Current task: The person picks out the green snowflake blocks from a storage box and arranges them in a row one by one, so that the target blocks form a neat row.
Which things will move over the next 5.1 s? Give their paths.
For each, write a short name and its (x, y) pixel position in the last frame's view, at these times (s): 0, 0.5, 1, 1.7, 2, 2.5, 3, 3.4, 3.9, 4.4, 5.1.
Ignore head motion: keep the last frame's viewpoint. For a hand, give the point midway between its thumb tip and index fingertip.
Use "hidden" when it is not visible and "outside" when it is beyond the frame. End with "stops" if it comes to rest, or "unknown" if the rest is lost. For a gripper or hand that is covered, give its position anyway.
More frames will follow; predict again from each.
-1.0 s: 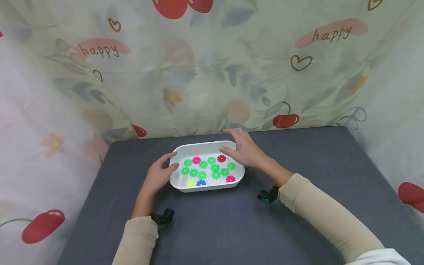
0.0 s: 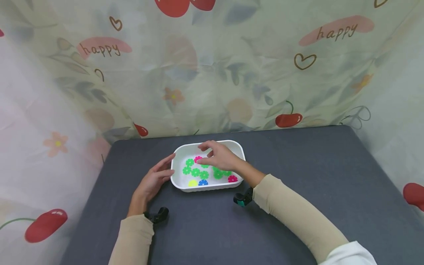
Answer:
green snowflake block: (187, 170) (187, 170) (187, 170) (186, 170) (186, 170) (188, 169) (189, 160) (197, 153) (212, 142) (234, 141) (253, 151)
right hand: (199, 154) (191, 161) (186, 168) (186, 169) (186, 170) (187, 166) (190, 158) (197, 150) (213, 141) (234, 139) (253, 148)

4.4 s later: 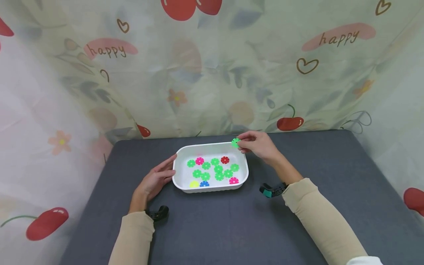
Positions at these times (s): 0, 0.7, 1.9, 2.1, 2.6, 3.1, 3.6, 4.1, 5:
green snowflake block: (236, 143) (255, 153) (255, 158) stops
right hand: (236, 141) (254, 150) (256, 143) (255, 140) (246, 139) unknown

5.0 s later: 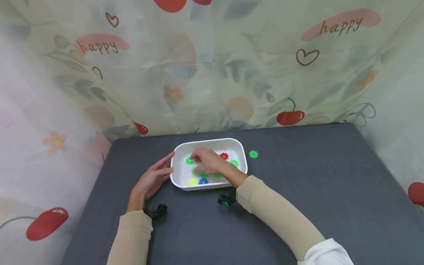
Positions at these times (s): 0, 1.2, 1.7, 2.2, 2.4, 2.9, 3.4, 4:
green snowflake block: (195, 171) (194, 166) (200, 158) (208, 146) (215, 144) (235, 143) (254, 147) (265, 153)
right hand: (193, 164) (195, 166) (199, 156) (208, 144) (215, 142) (235, 141) (254, 144) (263, 150)

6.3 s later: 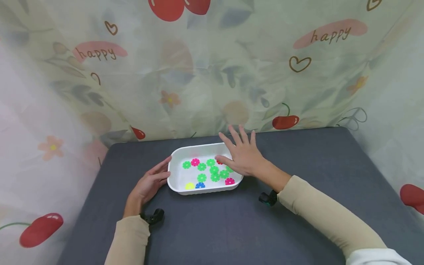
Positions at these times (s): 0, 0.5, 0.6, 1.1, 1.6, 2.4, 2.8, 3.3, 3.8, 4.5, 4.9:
green snowflake block: (186, 165) (186, 165) (186, 165) (186, 165) (186, 165) (186, 164) (188, 169) (187, 169) (192, 162) (207, 151) (228, 148)

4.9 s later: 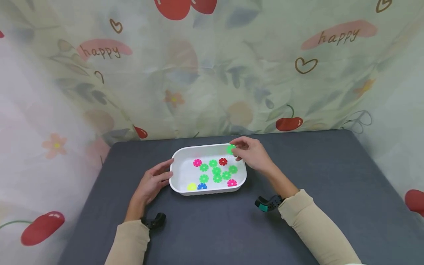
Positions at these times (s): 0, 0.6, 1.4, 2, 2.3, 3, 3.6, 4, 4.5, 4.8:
green snowflake block: (231, 149) (263, 153) (270, 158) stops
right hand: (230, 147) (262, 150) (270, 155) (267, 149) (262, 144) (241, 142) (215, 154) (206, 158) (203, 165) (202, 168)

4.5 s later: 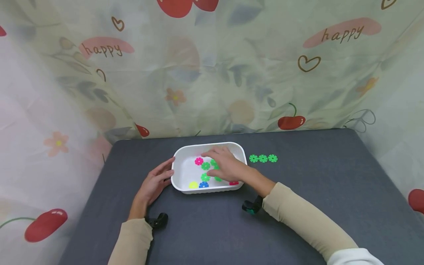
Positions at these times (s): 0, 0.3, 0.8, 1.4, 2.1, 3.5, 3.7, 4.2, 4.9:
green snowflake block: (205, 177) (205, 177) (205, 177) (205, 176) (204, 162) (239, 144) (245, 145) (267, 149) (282, 156)
right hand: (205, 164) (204, 167) (203, 171) (204, 175) (202, 162) (236, 142) (244, 142) (265, 145) (281, 152)

